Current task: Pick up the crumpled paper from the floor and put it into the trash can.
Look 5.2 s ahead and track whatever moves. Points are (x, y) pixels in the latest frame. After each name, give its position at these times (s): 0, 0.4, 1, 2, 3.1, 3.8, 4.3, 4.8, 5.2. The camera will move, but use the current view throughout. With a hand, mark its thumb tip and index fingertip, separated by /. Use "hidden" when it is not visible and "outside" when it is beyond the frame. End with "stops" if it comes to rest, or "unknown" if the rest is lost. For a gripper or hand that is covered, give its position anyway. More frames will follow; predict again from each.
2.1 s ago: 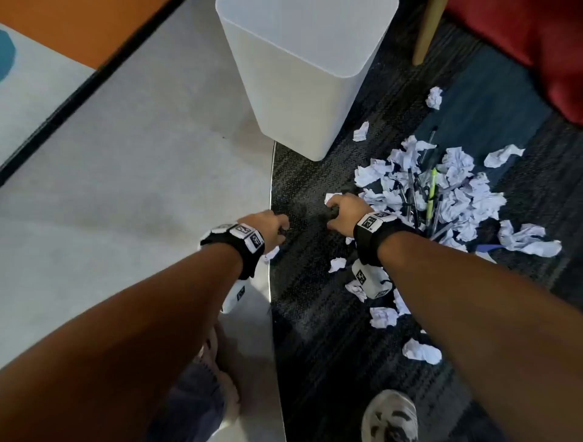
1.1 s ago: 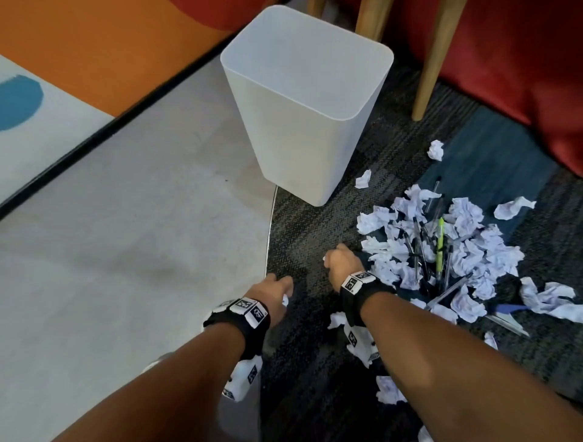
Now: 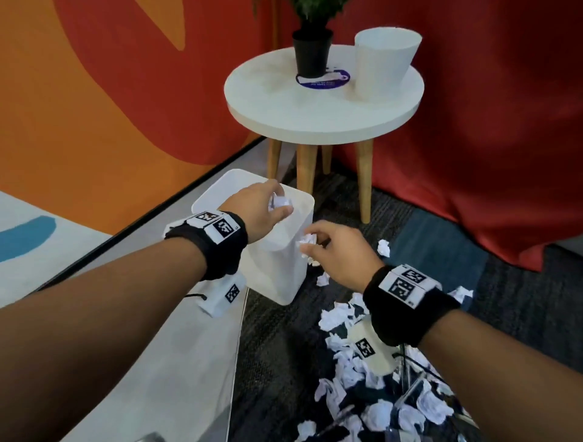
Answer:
small crumpled paper scrap: (308, 241) (287, 204) hidden hidden hidden hidden hidden hidden hidden
small crumpled paper ball: (306, 429) (306, 429) (306, 429) outside (317, 319) (255, 216) hidden hidden hidden
long crumpled paper piece: (330, 392) (330, 392) (330, 392) (323, 391) (332, 292) (288, 199) (270, 201) hidden hidden
left hand: (291, 204)/(281, 197) (273, 222)/(270, 202) (303, 295)/(304, 297) (285, 437)/(300, 432) (313, 326)/(319, 302) (256, 221)/(259, 212) (247, 222)/(249, 203) (265, 209)/(271, 200) (336, 281)/(341, 275)
right hand: (301, 244)/(302, 233) (278, 208)/(284, 197) (312, 253)/(320, 261) (332, 406)/(321, 379) (331, 287)/(331, 286) (290, 185)/(283, 181) (273, 208)/(267, 190) (273, 208)/(278, 200) (325, 315)/(337, 322)

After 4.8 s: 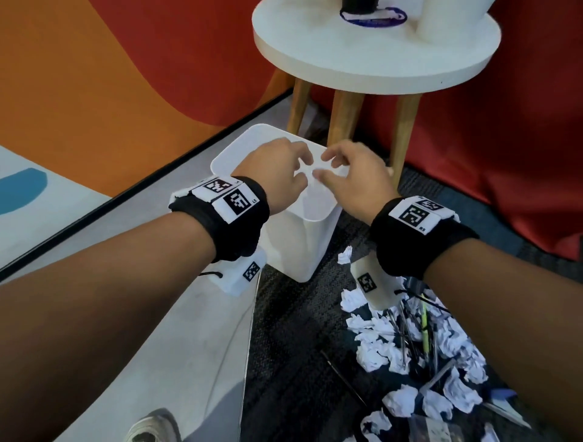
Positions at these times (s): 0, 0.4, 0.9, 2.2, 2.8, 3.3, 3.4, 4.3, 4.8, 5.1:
crumpled lined paper ball: hidden hidden hidden (392, 350) (406, 347) (409, 233) (397, 220) (321, 141) hidden hidden
left hand: (304, 169)/(310, 159) (386, 258)/(392, 252) (367, 345)/(367, 338) (371, 342)/(371, 336) (362, 342)/(373, 345) (400, 253)/(409, 257) (396, 215)/(407, 215) (283, 166)/(295, 160) (336, 156)/(348, 158) (392, 269)/(403, 270)
right hand: (312, 169)/(320, 159) (354, 295)/(368, 304) (365, 377)/(359, 351) (390, 356)/(386, 341) (394, 357)/(398, 329) (395, 247)/(408, 220) (386, 225)/(396, 198) (316, 163)/(315, 125) (354, 162)/(365, 166) (381, 266)/(387, 269)

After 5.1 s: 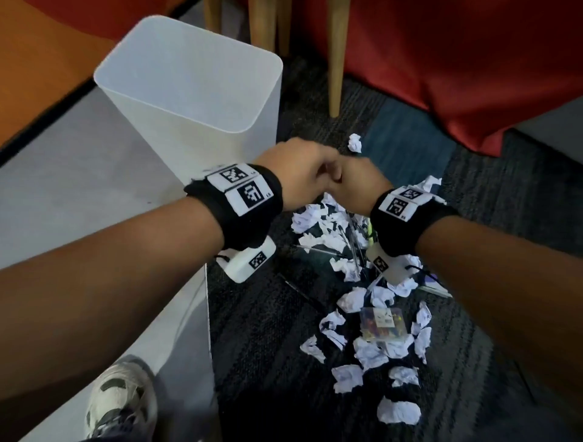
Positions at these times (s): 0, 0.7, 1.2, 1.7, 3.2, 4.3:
crumpled white paper piece: hidden hidden (301, 270) (306, 267) (179, 57) hidden
crumpled white paper wad: hidden hidden hidden (343, 238) (223, 65) hidden
left hand: (327, 176)/(338, 177) (302, 253)/(322, 238) (290, 266)/(299, 259) (303, 267)/(306, 259) (188, 57)/(186, 44) (259, 211)/(277, 218)
right hand: (320, 179)/(327, 181) (363, 278)/(342, 255) (355, 283)/(351, 269) (340, 251)/(349, 239) (227, 66)/(206, 36) (304, 236)/(307, 231)

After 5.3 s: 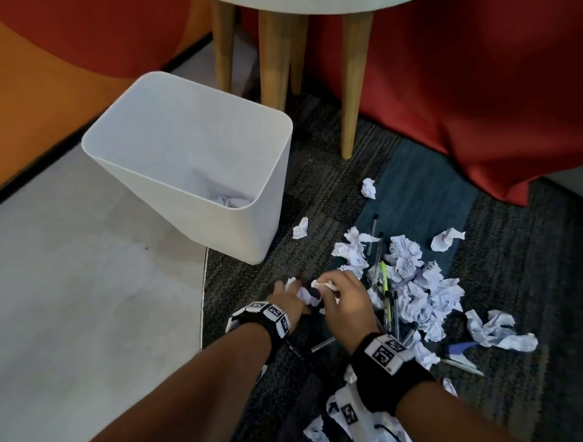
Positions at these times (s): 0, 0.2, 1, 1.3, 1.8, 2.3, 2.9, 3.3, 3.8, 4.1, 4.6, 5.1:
large crumpled paper wad: (302, 293) (305, 290) (230, 207) (178, 166) (230, 194) hidden hidden hidden hidden hidden hidden hidden
small crumpled paper piece: (323, 285) (325, 273) (252, 137) hidden hidden hidden hidden hidden hidden hidden hidden hidden
crumpled white paper piece: (332, 311) (332, 311) (332, 311) (332, 311) (332, 311) (332, 311) (335, 332) (314, 323) (314, 323) (312, 326) (307, 185) (211, 138)
pointed crumpled paper piece: (315, 429) (315, 429) (315, 429) (315, 429) (315, 429) (315, 429) (315, 429) (315, 429) (317, 438) (295, 386) (267, 164) hidden
left hand: (293, 314)/(303, 303) (289, 310)/(299, 304) (245, 234)/(238, 164) (188, 184)/(184, 148) (210, 167)/(221, 110) (311, 314)/(327, 295) (295, 401)/(299, 392) (303, 440)/(328, 417) (304, 426)/(308, 419) (285, 375)/(301, 361) (266, 178)/(273, 142) (205, 174)/(203, 142)
right hand: (323, 284)/(317, 286) (327, 274)/(321, 273) (256, 136)/(262, 129) (240, 172)/(242, 143) (363, 298)/(358, 294) (341, 331)/(324, 299) (354, 336)/(340, 323) (351, 344)/(344, 321) (321, 328)/(300, 304) (326, 329)/(311, 320) (314, 190)/(322, 169) (237, 161)/(237, 115)

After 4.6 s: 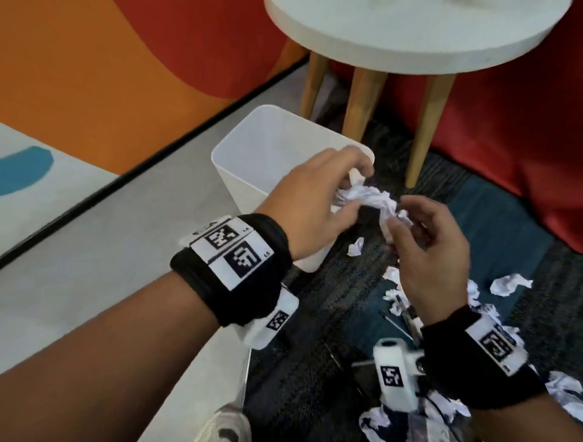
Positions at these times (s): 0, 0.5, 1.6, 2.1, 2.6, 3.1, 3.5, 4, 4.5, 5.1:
crumpled white paper piece: (394, 215) (331, 172) hidden hidden hidden hidden hidden hidden hidden hidden
curled crumpled paper piece: (373, 422) (373, 422) (373, 422) (377, 434) (378, 400) (340, 241) (274, 155) hidden hidden hidden
crumpled white paper ball: (395, 396) (395, 396) (396, 400) (396, 398) (402, 315) (344, 139) hidden hidden hidden hidden
left hand: (356, 203)/(367, 176) (300, 191)/(301, 165) (367, 419)/(373, 420) outside (358, 401)/(362, 400) (335, 257)/(346, 225) (276, 175)/(273, 131) (306, 175)/(321, 147) (386, 288)/(401, 287) (392, 317)/(403, 317)
right hand: (390, 217)/(400, 200) (331, 186)/(339, 152) (401, 419)/(395, 388) (397, 404)/(395, 389) (396, 324)/(401, 306) (339, 154)/(351, 138) (323, 194)/(334, 159) (428, 270)/(423, 257) (424, 337)/(422, 322) (429, 340)/(426, 329)

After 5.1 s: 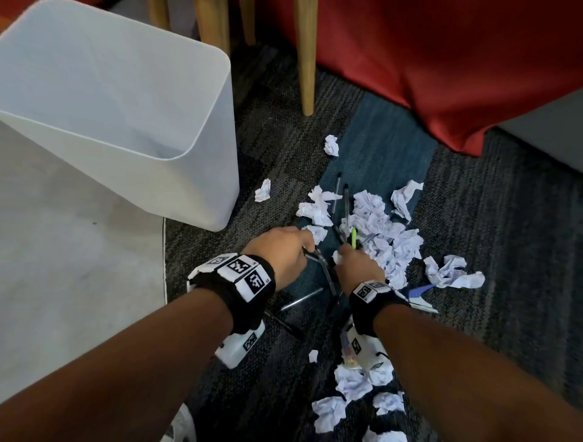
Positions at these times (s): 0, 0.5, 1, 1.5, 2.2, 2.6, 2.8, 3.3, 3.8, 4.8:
crumpled white paper wad: (315, 234) (313, 233) (307, 247) (192, 97) (120, 75) hidden hidden hidden hidden hidden
small crumpled paper piece: (337, 257) (343, 277) (339, 227) (226, 28) hidden hidden hidden hidden hidden hidden
tiny crumpled paper scrap: hidden hidden hidden hidden (297, 245) (297, 245) (297, 245) (295, 245) (300, 282) (294, 242)
small folded paper scrap: (262, 190) (262, 190) (262, 190) (262, 190) (262, 190) (262, 190) (262, 190) (262, 190) (272, 191) (302, 192)
left hand: (302, 252)/(313, 249) (314, 262)/(317, 242) (297, 249)/(300, 244) (194, 107)/(201, 99) (116, 81)/(107, 50) (195, 68)/(217, 48) (270, 156)/(290, 151) (263, 223)/(272, 211) (268, 206)/(280, 177) (309, 195)/(304, 182)
right hand: (347, 263)/(343, 253) (337, 283)/(342, 269) (331, 236)/(339, 221) (218, 50)/(238, 18) (294, 139)/(292, 143) (314, 216)/(312, 217) (303, 244)/(303, 243) (301, 245)/(297, 241) (300, 290)/(297, 282) (298, 244)/(298, 237)

